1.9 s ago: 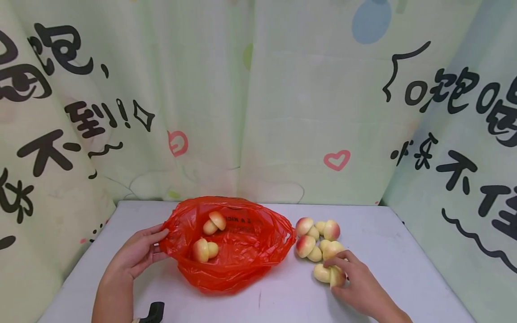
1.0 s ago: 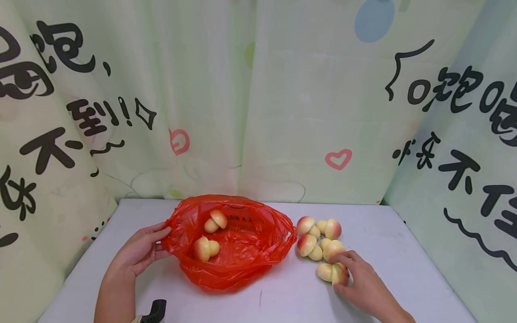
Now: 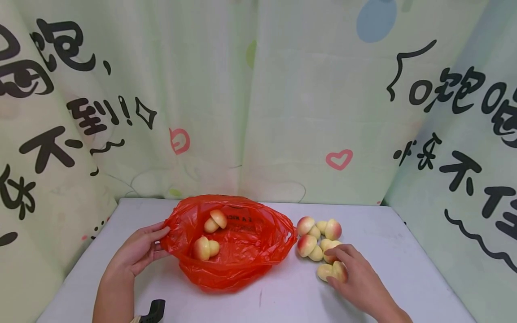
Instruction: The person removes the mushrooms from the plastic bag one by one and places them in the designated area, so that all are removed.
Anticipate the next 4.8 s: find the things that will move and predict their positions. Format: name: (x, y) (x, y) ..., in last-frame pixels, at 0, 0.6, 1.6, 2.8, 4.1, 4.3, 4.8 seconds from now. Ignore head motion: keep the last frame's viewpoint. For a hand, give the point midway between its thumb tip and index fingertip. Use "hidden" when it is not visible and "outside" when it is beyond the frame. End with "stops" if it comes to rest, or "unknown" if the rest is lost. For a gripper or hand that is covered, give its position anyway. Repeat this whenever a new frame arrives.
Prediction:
right hand: (330, 264) (316, 252) (277, 237) (234, 236) (213, 246) (212, 247) (209, 250)

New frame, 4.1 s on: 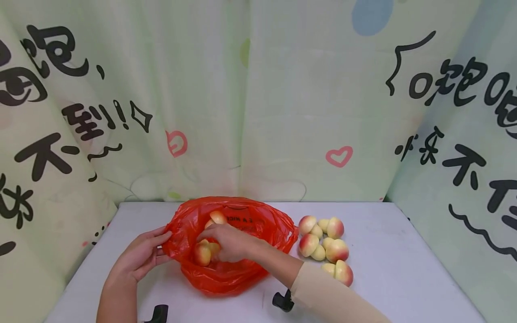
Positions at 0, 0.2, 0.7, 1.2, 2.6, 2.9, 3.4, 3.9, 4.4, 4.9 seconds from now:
cream toy mushroom with red cap: (205, 252) (205, 253) (204, 253) (206, 252) (223, 245) (226, 245) (232, 247) (238, 246) (245, 247) (254, 251)
right hand: (213, 248) (212, 249) (210, 252) (210, 251) (226, 246) (230, 246) (236, 247) (241, 246) (247, 247) (256, 250)

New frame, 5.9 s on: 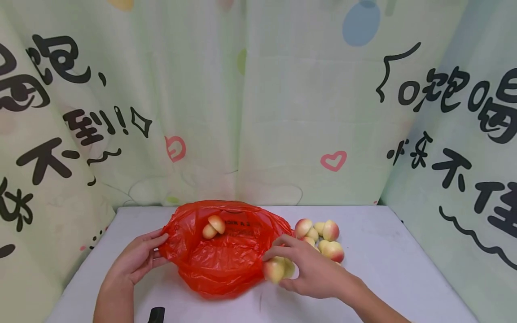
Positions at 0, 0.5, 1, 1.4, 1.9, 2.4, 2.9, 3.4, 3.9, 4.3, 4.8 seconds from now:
cream toy mushroom with red cap: (278, 269) (289, 274) (296, 270) (300, 267) stops
right hand: (278, 268) (288, 273) (295, 270) (298, 267) (302, 268) (304, 267) (305, 267) (303, 264) (296, 250) (286, 246) (274, 240)

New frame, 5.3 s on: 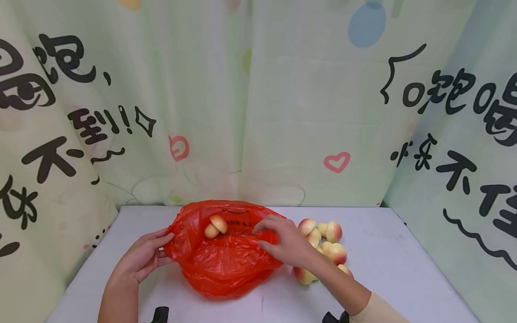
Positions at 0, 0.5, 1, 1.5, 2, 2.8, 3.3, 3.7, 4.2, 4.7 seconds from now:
cream toy mushroom with red cap: (216, 226) (216, 226) (216, 226) (216, 226) (215, 228) (212, 229) (213, 229) (213, 231) (217, 233) (222, 236)
right hand: (262, 236) (250, 229) (240, 226) (229, 224) (222, 228) (218, 226) (218, 230) (219, 231) (222, 234) (229, 235)

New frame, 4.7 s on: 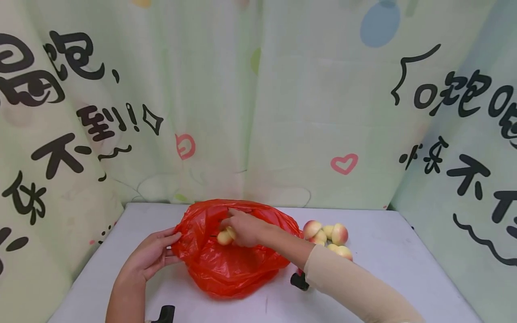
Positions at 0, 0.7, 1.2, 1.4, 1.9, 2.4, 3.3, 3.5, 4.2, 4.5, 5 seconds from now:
cream toy mushroom with red cap: (227, 236) (237, 241) (249, 244) (257, 248) (278, 263) (302, 287) (315, 305) (315, 304) (318, 299) (319, 298) (321, 295)
right hand: (234, 235) (243, 242) (255, 244) (263, 249) (282, 264) (304, 288) (314, 307) (316, 306) (323, 298) stops

